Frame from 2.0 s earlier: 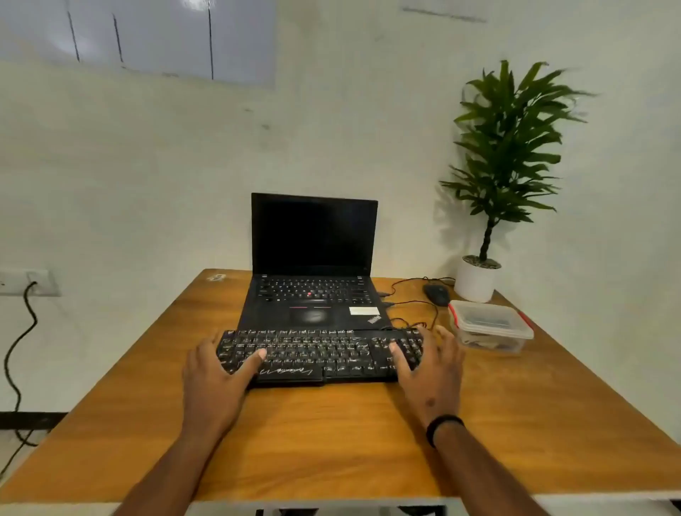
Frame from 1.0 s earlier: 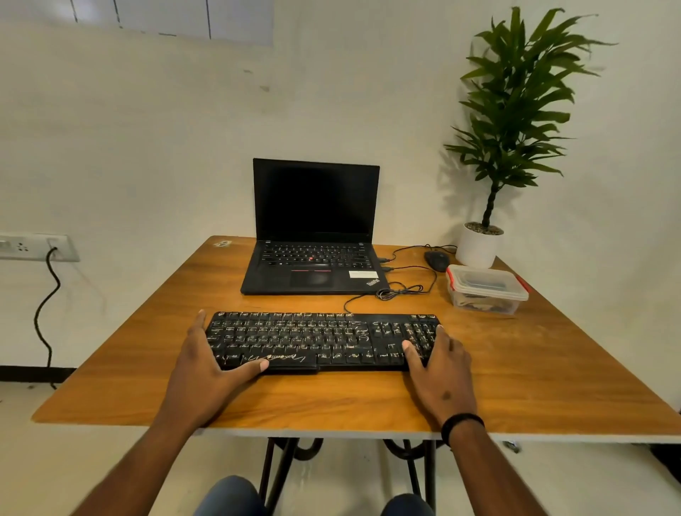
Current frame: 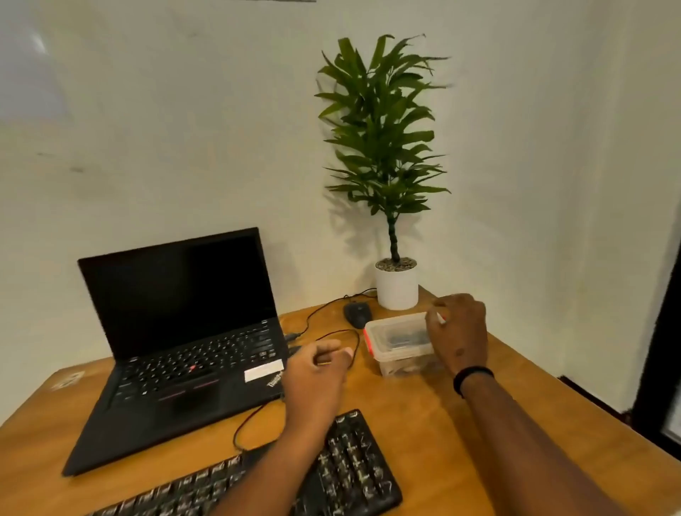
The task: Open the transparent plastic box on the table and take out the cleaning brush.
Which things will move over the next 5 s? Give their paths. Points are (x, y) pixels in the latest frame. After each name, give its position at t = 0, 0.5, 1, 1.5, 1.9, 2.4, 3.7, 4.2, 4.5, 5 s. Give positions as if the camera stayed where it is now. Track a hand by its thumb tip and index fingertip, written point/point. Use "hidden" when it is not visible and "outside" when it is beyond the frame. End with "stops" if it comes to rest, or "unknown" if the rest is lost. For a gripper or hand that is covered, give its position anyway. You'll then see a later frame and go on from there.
transparent plastic box lid: (402, 333) (408, 333) (408, 333) (407, 334) (420, 329) (455, 423) (450, 434) stops
black and grey cleaning brush: hidden hidden hidden hidden hidden (417, 349) (399, 340) (386, 289) (332, 269) (160, 458)
left hand: (348, 350)/(345, 347) (365, 335)/(366, 350) (359, 343)/(358, 351) (368, 332)/(359, 342) (381, 343)/(375, 345) (394, 425)/(403, 417) (389, 338)/(393, 350) (377, 294)/(370, 272) (306, 262)/(330, 268) (116, 414)/(189, 400)
right hand: (433, 312)/(433, 310) (453, 316)/(449, 320) (456, 318)/(452, 320) (451, 316)/(452, 339) (472, 315)/(462, 322) (511, 411)/(506, 409) (403, 347)/(399, 335) (380, 294)/(390, 291) (304, 267)/(339, 252) (166, 448)/(193, 388)

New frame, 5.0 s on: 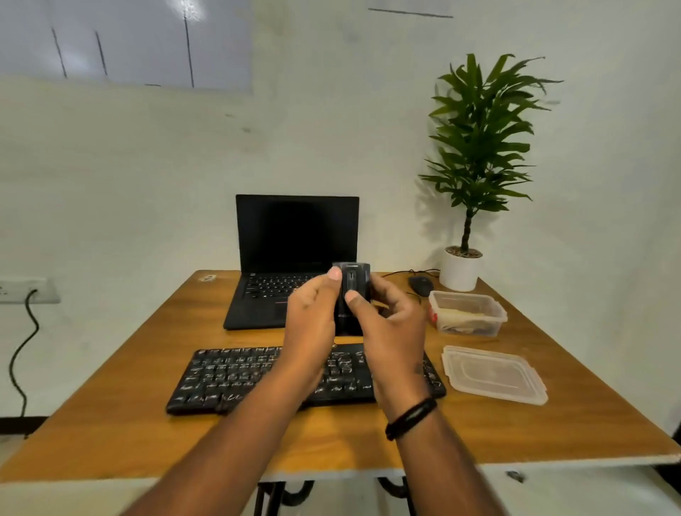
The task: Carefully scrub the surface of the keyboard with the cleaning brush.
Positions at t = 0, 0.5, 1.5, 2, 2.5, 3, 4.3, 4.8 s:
black external keyboard: (309, 377) (309, 377) (309, 377) (309, 377) (309, 377) (321, 375) (326, 375) (328, 375)
black and grey cleaning brush: (351, 296) (341, 335) (313, 318) (274, 334) (229, 308) (209, 318) (208, 320) (219, 314)
left hand: (335, 269)/(362, 276) (325, 319)/(349, 323) (290, 311)/(315, 314) (268, 326)/(289, 332) (209, 363)/(168, 311) (209, 406)/(174, 320) (211, 411)/(176, 324) (211, 411)/(177, 326)
right hand: (351, 294)/(361, 272) (340, 330)/(357, 316) (318, 335)/(319, 335) (280, 326)/(277, 335) (229, 297)/(228, 306) (199, 311)/(208, 324) (198, 321)/(208, 331) (210, 314)/(221, 327)

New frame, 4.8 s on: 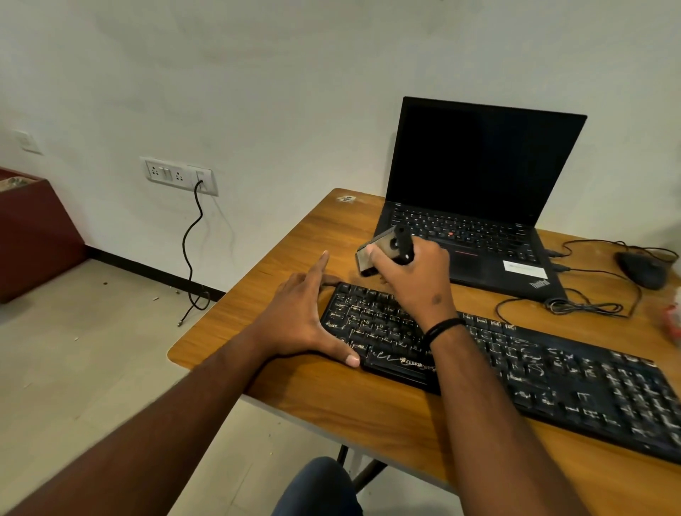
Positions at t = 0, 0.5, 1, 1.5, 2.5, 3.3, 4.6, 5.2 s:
black and grey cleaning brush: (384, 251) (392, 254) (394, 259) (407, 260) (409, 269) (363, 268) (373, 260) (357, 269)
right hand: (371, 247)/(382, 267) (379, 250)/(390, 271) (382, 255)/(395, 271) (393, 254)/(406, 272) (393, 272)/(410, 268) (348, 274)/(358, 262) (357, 252)/(365, 266) (338, 266)/(358, 283)

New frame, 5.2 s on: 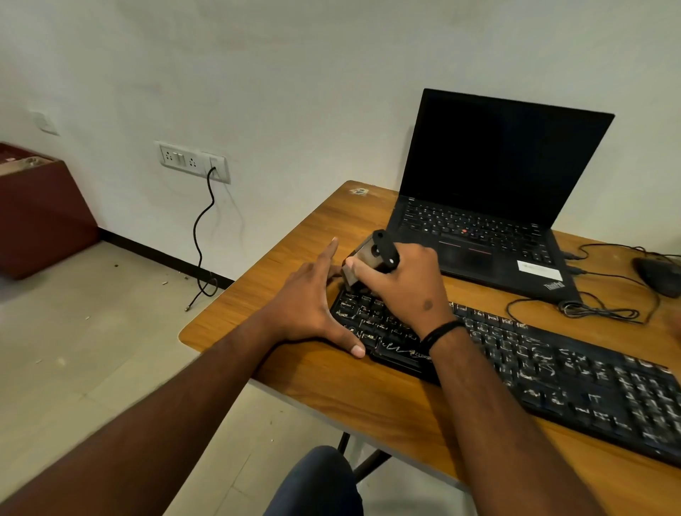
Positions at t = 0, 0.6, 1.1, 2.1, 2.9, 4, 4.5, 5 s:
black and grey cleaning brush: (370, 261) (390, 264) (408, 270) (433, 275) (419, 276) (392, 273) (378, 270) (368, 274)
right hand: (351, 257)/(370, 275) (372, 260)/(394, 276) (387, 267)/(407, 279) (415, 264)/(438, 287) (398, 266)/(415, 282) (371, 266)/(385, 273) (354, 270)/(369, 273) (346, 274)/(364, 281)

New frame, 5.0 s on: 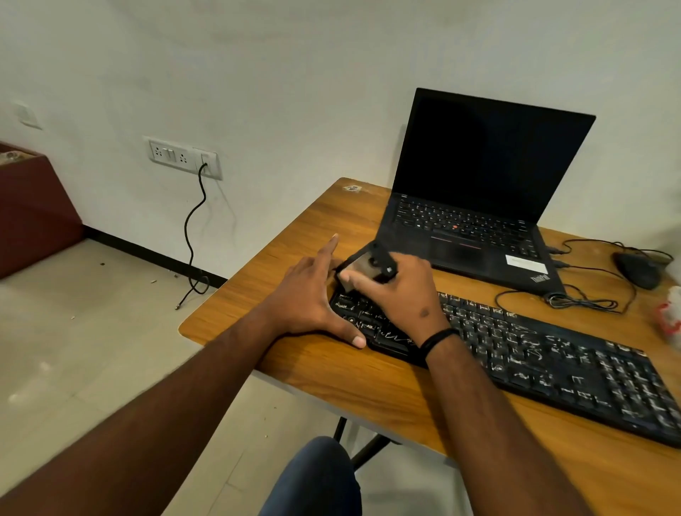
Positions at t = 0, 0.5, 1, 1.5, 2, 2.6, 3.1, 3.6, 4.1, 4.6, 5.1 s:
black and grey cleaning brush: (366, 267) (408, 264) (384, 257) (353, 256) (362, 264) (352, 265) (408, 272) (370, 264) (354, 270) (359, 273) (379, 280)
right hand: (345, 267)/(362, 274) (390, 277)/(407, 261) (372, 273)/(380, 251) (338, 270)/(357, 258) (345, 278)/(361, 260) (339, 279)/(356, 261) (387, 280)/(415, 271) (352, 260)/(368, 272) (336, 267)/(353, 284) (342, 270)/(367, 288) (362, 273)/(383, 292)

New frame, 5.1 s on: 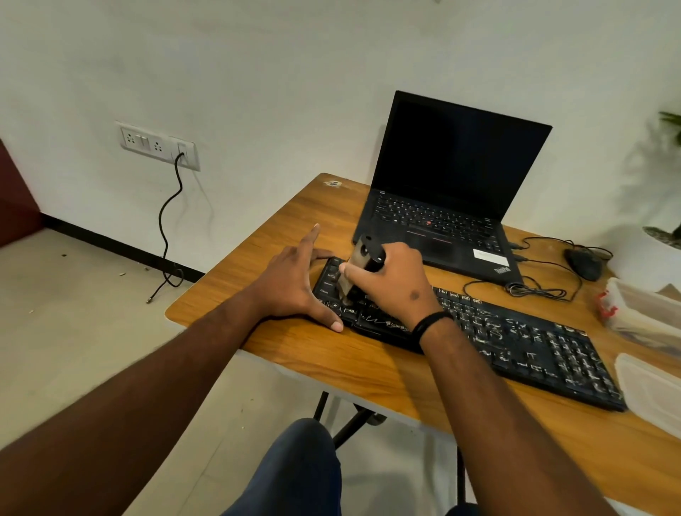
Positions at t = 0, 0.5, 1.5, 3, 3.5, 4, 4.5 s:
black and grey cleaning brush: (361, 267) (367, 273) (392, 283) (332, 262) (386, 265) (377, 260) (331, 259)
left hand: (345, 328)/(320, 223) (347, 327)/(321, 224) (344, 328)/(321, 226) (345, 331)/(320, 225) (343, 329)/(321, 227) (346, 333)/(323, 226) (349, 330)/(328, 235)
right hand: (345, 261)/(365, 279) (350, 270)/(374, 285) (378, 274)/(398, 290) (319, 254)/(330, 275) (378, 255)/(388, 271) (370, 253)/(382, 264) (319, 255)/(333, 268)

